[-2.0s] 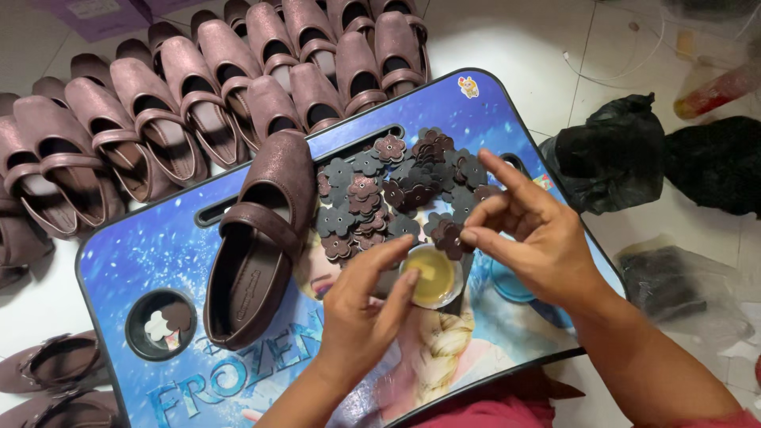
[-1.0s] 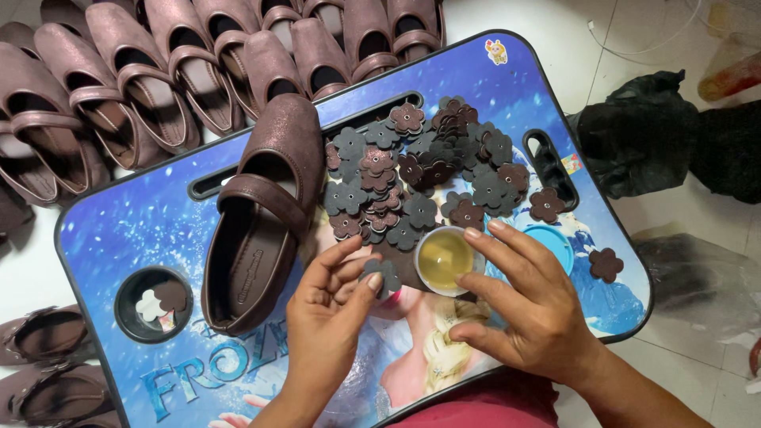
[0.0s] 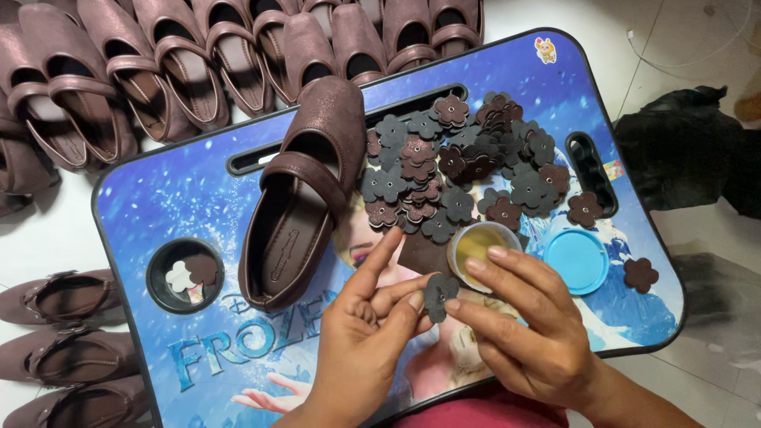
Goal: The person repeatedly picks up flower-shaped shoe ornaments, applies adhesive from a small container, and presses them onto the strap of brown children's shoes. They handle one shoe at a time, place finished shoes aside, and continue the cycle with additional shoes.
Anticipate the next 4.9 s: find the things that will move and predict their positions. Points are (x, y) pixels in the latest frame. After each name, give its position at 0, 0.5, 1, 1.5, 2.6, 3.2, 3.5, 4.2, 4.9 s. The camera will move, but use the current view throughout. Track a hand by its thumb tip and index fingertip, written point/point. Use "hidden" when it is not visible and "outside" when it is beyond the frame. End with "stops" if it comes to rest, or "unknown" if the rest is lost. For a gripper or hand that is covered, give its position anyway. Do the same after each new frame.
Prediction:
brown strap shoe: (303, 194) (303, 194) (303, 194) (303, 194) (303, 194) (303, 194) (303, 194) (306, 191) (289, 311)
flower ornament: (440, 295) (438, 290) (436, 277) (446, 290) (443, 301) (457, 331) (451, 341) (357, 318) (213, 402)
left hand: (416, 302)/(394, 235) (412, 288)/(390, 228) (412, 275)/(399, 224) (420, 291)/(402, 229) (421, 303)/(400, 233) (431, 323)/(423, 247) (425, 333)/(427, 253) (297, 274)/(251, 258) (136, 421)/(139, 338)
right hand: (479, 325)/(456, 301) (502, 308)/(478, 283) (486, 307)/(506, 274) (500, 335)/(478, 297) (485, 314)/(460, 280) (478, 319)/(493, 277) (479, 338)/(490, 274) (389, 321)/(364, 227) (239, 400)/(227, 336)

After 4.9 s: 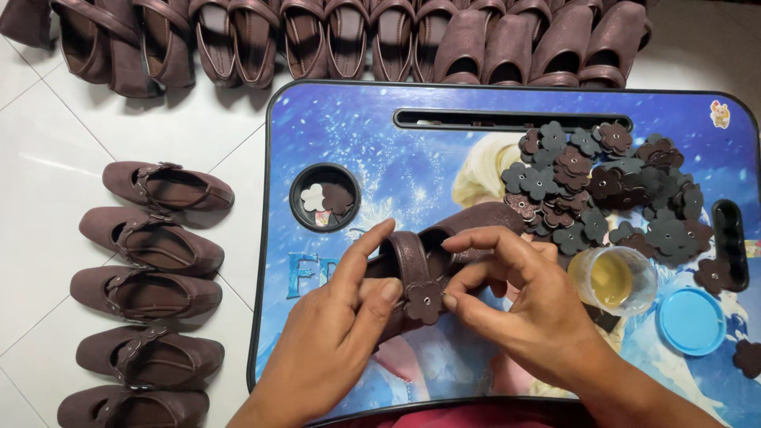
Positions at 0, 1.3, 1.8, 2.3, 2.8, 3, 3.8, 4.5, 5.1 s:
brown strap shoe: (416, 264) (423, 258) (435, 263) (437, 280) (440, 297) (435, 300) (343, 199) (359, 197) (359, 197)
flower ornament: (424, 301) (434, 286) (451, 299) (466, 321) hidden hidden hidden (347, 160) (347, 160)
flower ornament: (713, 275) (713, 275) (713, 275) (713, 275) (713, 275) (713, 275) (706, 275) (519, 334) (491, 314)
left hand: (395, 286)/(385, 225) (431, 292)/(403, 203) (456, 308)/(414, 237) (479, 334)/(447, 311) (468, 340)/(455, 336) (457, 346)/(440, 324) (364, 239)/(378, 201) (544, 337)/(552, 322) (538, 310)/(540, 292)
right hand: (451, 307)/(451, 251) (468, 300)/(463, 224) (480, 305)/(489, 224) (510, 314)/(505, 244) (556, 374)/(547, 311) (595, 390)/(587, 329) outside (640, 392)/(657, 371) (633, 315)/(661, 271)

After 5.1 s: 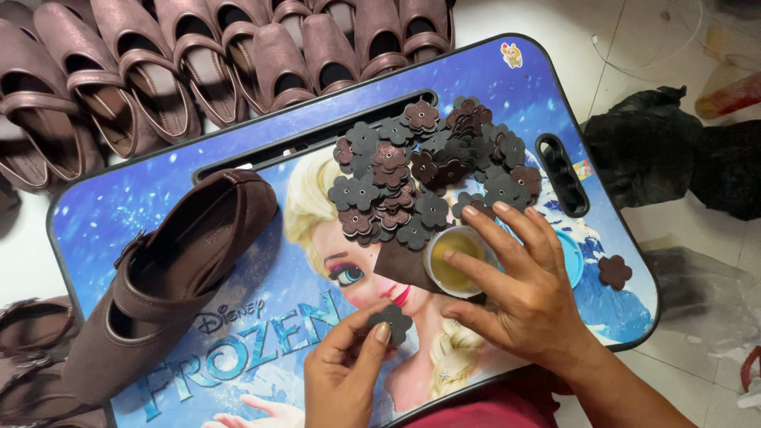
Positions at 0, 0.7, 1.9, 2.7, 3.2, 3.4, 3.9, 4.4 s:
brown strap shoe: (172, 281) (172, 281) (172, 281) (172, 281) (172, 281) (172, 281) (157, 280) (185, 342)
flower ornament: (134, 247) (134, 247) (134, 247) (134, 247) (134, 247) (134, 247) (121, 256) (153, 298)
flower ornament: (389, 323) (398, 320) (410, 343) (409, 345) (397, 358) (369, 378) (229, 342) (227, 354)
left hand: (382, 330)/(385, 307) (385, 337)/(375, 295) (381, 360)/(361, 306) (378, 359)/(361, 307) (349, 381)/(340, 321) (310, 402)/(311, 338) (105, 405)/(55, 398) outside/(77, 424)
right hand: (442, 314)/(454, 256) (480, 393)/(481, 341) (429, 374)/(409, 354) (427, 382)/(402, 365) (404, 367)/(391, 352) (353, 402)/(329, 370) (164, 406)/(117, 351) (138, 415)/(85, 354)

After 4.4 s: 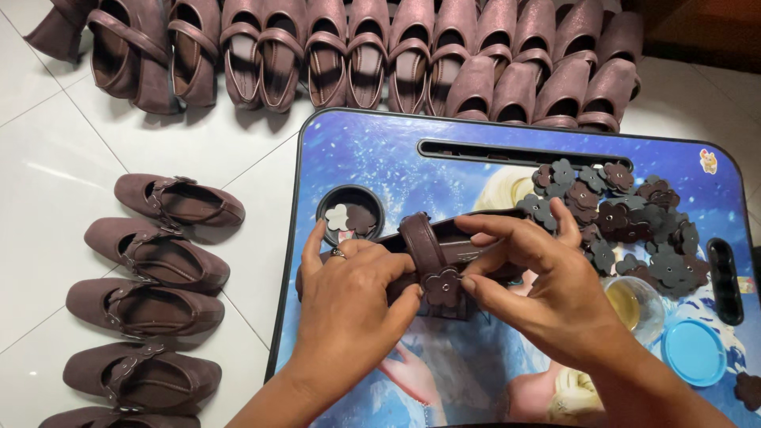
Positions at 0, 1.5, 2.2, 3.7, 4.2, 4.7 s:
brown strap shoe: (416, 262) (414, 259) (422, 287) (405, 258) stops
flower ornament: (414, 218) (420, 221) (427, 249) (402, 220) stops
flower ornament: (442, 287) (435, 282) (440, 322) hidden hidden (419, 295)
flower ornament: (673, 269) (673, 269) (673, 269) (671, 295) (535, 352) (505, 342)
left hand: (415, 289)/(414, 274) (432, 291)/(408, 285) (443, 323)/(415, 320) (556, 347)/(558, 318) (626, 355)/(629, 345) (580, 343)/(573, 320)
right hand: (469, 287)/(461, 227) (462, 295)/(456, 227) (497, 336)/(505, 278) outside (730, 366)/outside (676, 366)/(697, 319)

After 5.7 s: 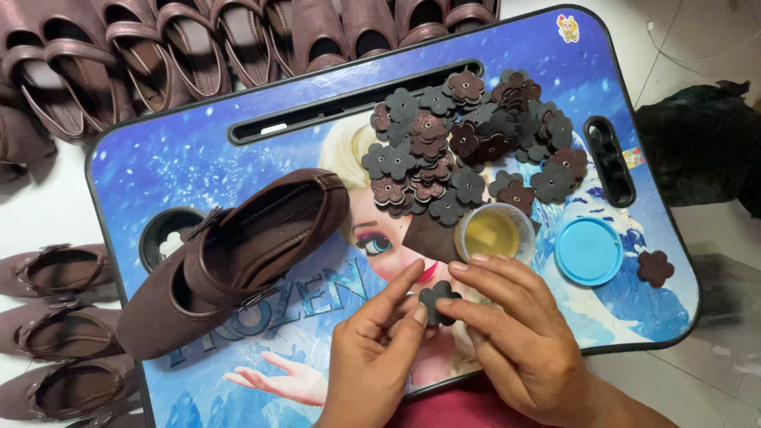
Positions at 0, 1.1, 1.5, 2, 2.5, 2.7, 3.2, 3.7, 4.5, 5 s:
brown strap shoe: (233, 262) (233, 262) (233, 262) (233, 262) (233, 262) (218, 254) (209, 254) (204, 257) (183, 253) (167, 260)
flower ornament: (207, 222) (207, 222) (207, 222) (207, 222) (207, 222) (194, 215) (191, 215) (183, 216) (163, 220) (148, 224)
flower ornament: (254, 297) (254, 297) (254, 297) (254, 297) (254, 297) hidden hidden hidden (206, 303) (192, 307)
flower ornament: (439, 302) (415, 305) (415, 311) (363, 354) (143, 350) (90, 344) (84, 352) (80, 354) (79, 328) (76, 324)
left hand: (420, 313)/(418, 265) (401, 315)/(392, 264) (402, 318)/(393, 267) (357, 345)/(362, 285) (82, 357)/(93, 319) (62, 345)/(71, 287) (97, 337)/(86, 267) (120, 329)/(86, 261) (119, 322)/(89, 257) (126, 319)/(93, 253)
right hand: (478, 327)/(451, 300) (464, 333)/(434, 308) (452, 329)/(427, 300) (407, 345)/(391, 313) (218, 329)/(160, 252) (146, 323)/(85, 242) (101, 330)/(7, 262) (102, 324)/outside (132, 316)/(105, 217) (125, 299)/(106, 186)

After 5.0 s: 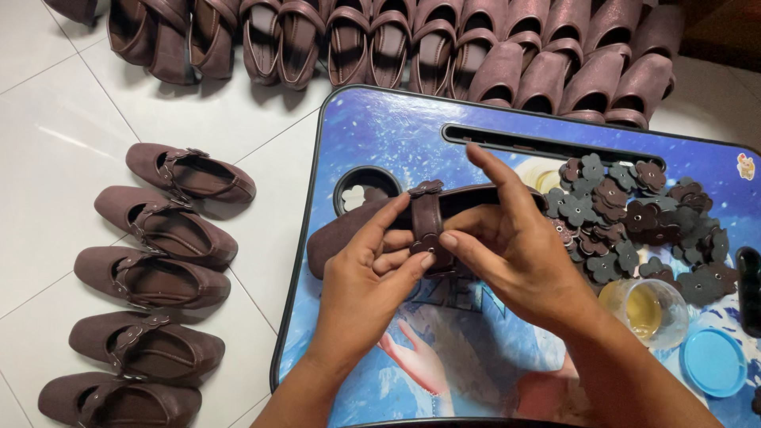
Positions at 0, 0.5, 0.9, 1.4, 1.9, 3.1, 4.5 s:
brown strap shoe: (426, 222) (413, 243) (400, 246) (423, 249) (447, 252) stops
flower ornament: (426, 188) (419, 206) (391, 214) (426, 212) (446, 209) stops
flower ornament: (440, 270) (431, 278) (425, 283) (418, 289) (461, 291) stops
flower ornament: (428, 246) (422, 269) (383, 272) (404, 272) (433, 272) stops
flower ornament: (702, 285) (702, 285) (702, 285) (729, 309) (593, 381) (540, 336) (558, 350)
left hand: (426, 257)/(406, 194) (421, 277)/(402, 223) (389, 272)/(365, 236) (405, 266)/(410, 242) (642, 395)/(640, 369) (591, 341)/(586, 317) (591, 346)/(583, 296)
right hand: (449, 243)/(470, 152) (586, 386)/(615, 290) outside outside (703, 406)/(741, 334) (704, 400)/(741, 364) (642, 397)/(645, 363)

